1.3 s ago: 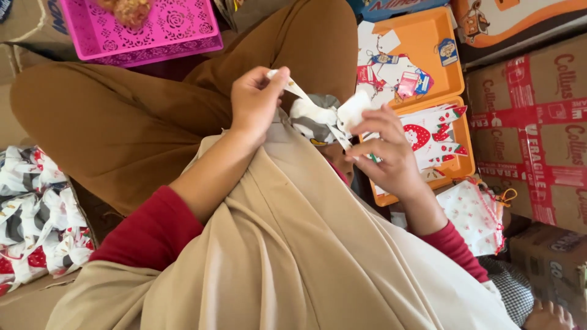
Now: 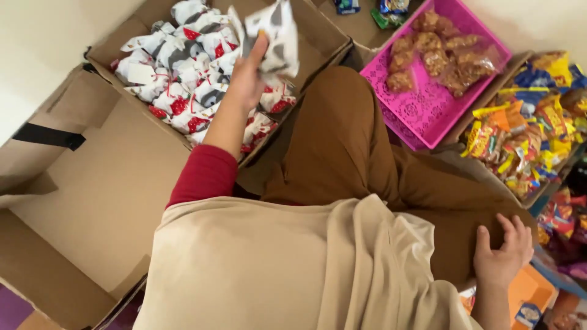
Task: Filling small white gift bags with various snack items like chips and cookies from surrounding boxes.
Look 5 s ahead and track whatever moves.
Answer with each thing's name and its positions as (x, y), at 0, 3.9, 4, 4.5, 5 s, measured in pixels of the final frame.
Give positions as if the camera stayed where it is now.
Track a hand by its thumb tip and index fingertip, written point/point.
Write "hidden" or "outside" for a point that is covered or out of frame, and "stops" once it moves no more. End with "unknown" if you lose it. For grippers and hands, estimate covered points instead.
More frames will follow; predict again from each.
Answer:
white and grey penguin gift bag: (272, 41) outside stops
left hand: (264, 38)/(275, 38) (236, 69)/(222, 42) (270, 48)/(237, 22) (283, 100)/(274, 90) (291, 83)/(270, 63)
right hand: (484, 228)/(500, 217) (483, 214)/(494, 206) stops

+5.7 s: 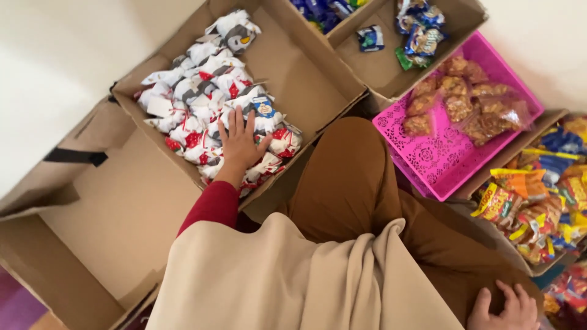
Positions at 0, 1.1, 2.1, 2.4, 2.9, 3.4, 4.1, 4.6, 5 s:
left hand: (271, 135)/(251, 111) (382, 127)/(367, 113) (420, 160)/(417, 153) (479, 310)/(475, 291) (502, 315)/(494, 290) outside outside outside outside
right hand: (488, 289)/(500, 282) outside outside outside/(454, 329) outside outside outside outside outside

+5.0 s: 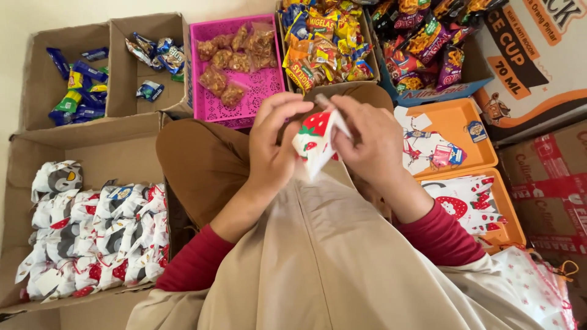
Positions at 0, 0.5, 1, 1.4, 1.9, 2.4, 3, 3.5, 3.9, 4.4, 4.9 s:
white strawberry-print gift bag: (317, 139) (332, 162) (327, 144) (311, 148) (309, 155) (305, 138) (309, 124) (322, 130) (316, 131) (302, 146) (312, 125)
left hand: (298, 119)/(310, 106) (315, 129)/(327, 130) (336, 165)/(312, 118) (301, 131)/(297, 127) (288, 115)/(274, 125) (287, 125)/(282, 133) (305, 143)/(298, 140) (291, 127)/(287, 130) (296, 130)/(290, 128) (293, 137)/(296, 131) (292, 137)/(300, 140)
right hand: (336, 129)/(336, 97) (322, 138)/(326, 112) (335, 135)/(334, 126) (336, 122)/(336, 116) (330, 135)/(331, 124) (339, 121)/(336, 112) (310, 134)/(328, 112) (345, 132)/(348, 111) (316, 140)/(306, 146) (318, 147)/(308, 148) (334, 131)/(317, 130)

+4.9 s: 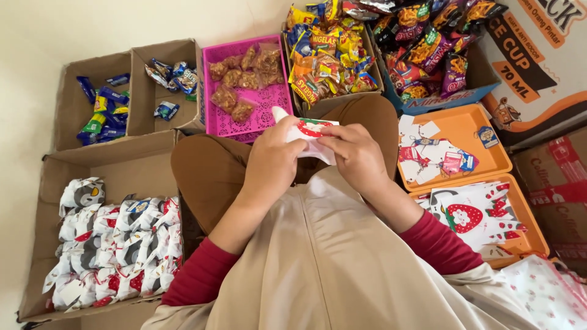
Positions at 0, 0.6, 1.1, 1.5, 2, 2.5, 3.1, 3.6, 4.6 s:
white strawberry-print gift bag: (312, 136) (328, 126) (333, 137) (328, 142) (325, 135) (315, 142) (234, 120) (212, 110) (215, 105)
clear packet of brown crackers: hidden hidden hidden hidden hidden hidden (269, 74) (269, 74) (258, 74)
left hand: (294, 147)/(302, 150) (292, 142)/(279, 113) (305, 146)/(306, 138) (301, 146)/(301, 139) (294, 143)/(277, 125) (306, 152)/(302, 140) (212, 123)/(209, 118) (192, 118)/(189, 113) (201, 114)/(198, 109)
right hand: (335, 141)/(318, 140) (337, 147)/(324, 135) (341, 157)/(333, 145) (329, 155)/(323, 136) (345, 142)/(341, 136) (342, 152)/(337, 140) (285, 124)/(275, 118) (266, 113)/(261, 111) (260, 65)/(267, 72)

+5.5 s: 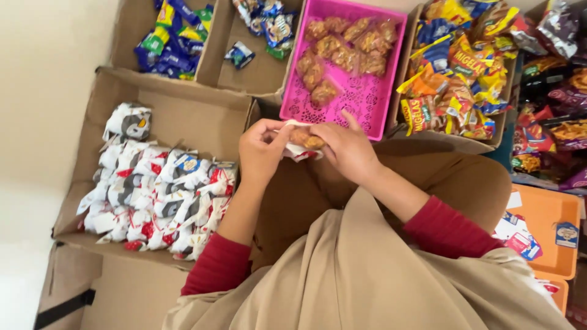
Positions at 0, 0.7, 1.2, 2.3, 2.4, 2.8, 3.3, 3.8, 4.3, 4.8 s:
white strawberry-print gift bag: (301, 142) (266, 150) (254, 126) (265, 132) (257, 141) (269, 167) (259, 167) (259, 153) (267, 146) (254, 98)
clear packet of brown crackers: (307, 139) (281, 133) (260, 128) (267, 135) hidden hidden hidden hidden hidden (261, 101)
blue and white snack packet: (279, 30) (279, 30) (279, 30) (305, 81) (285, 131) (283, 167) (272, 165) (272, 151) (265, 139) (244, 98)
left hand: (291, 128)/(289, 124) (257, 144)/(254, 143) (241, 127)/(238, 129) (245, 128)/(242, 129) (247, 133)/(245, 135) (253, 167)/(254, 167) (265, 181)/(265, 181) (262, 173)/(266, 174) (262, 169)/(264, 159) (256, 134)/(231, 110)
right hand: (320, 145)/(310, 130) (271, 162)/(267, 159) (275, 65)/(272, 48) (303, 93)/(300, 72) (285, 136)/(276, 114) (303, 164)/(280, 155) (279, 158)/(260, 150) (282, 149)/(273, 140) (267, 153)/(262, 108) (272, 81)/(255, 95)

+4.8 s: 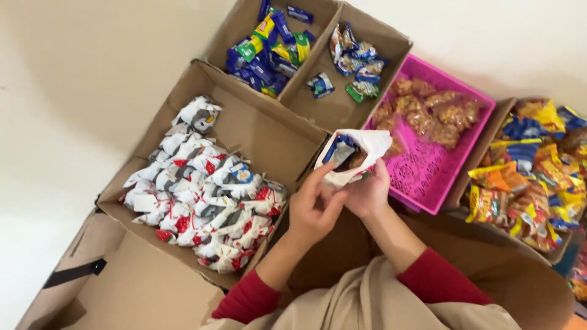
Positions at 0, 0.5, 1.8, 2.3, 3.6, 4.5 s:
white strawberry-print gift bag: (353, 156) (355, 147) (539, 327) outside outside outside
clear packet of brown crackers: (356, 159) (366, 148) hidden hidden hidden hidden
blue and white snack packet: (340, 150) (351, 143) hidden hidden hidden hidden
yellow-green and blue snack bars: hidden hidden (554, 317) outside outside outside
left hand: (345, 192)/(331, 163) (266, 85)/(273, 79) (551, 327)/(555, 308) outside (510, 326)/(512, 315) outside
right hand: (372, 143)/(352, 151) (380, 142)/(355, 136) outside/(541, 294) outside outside outside

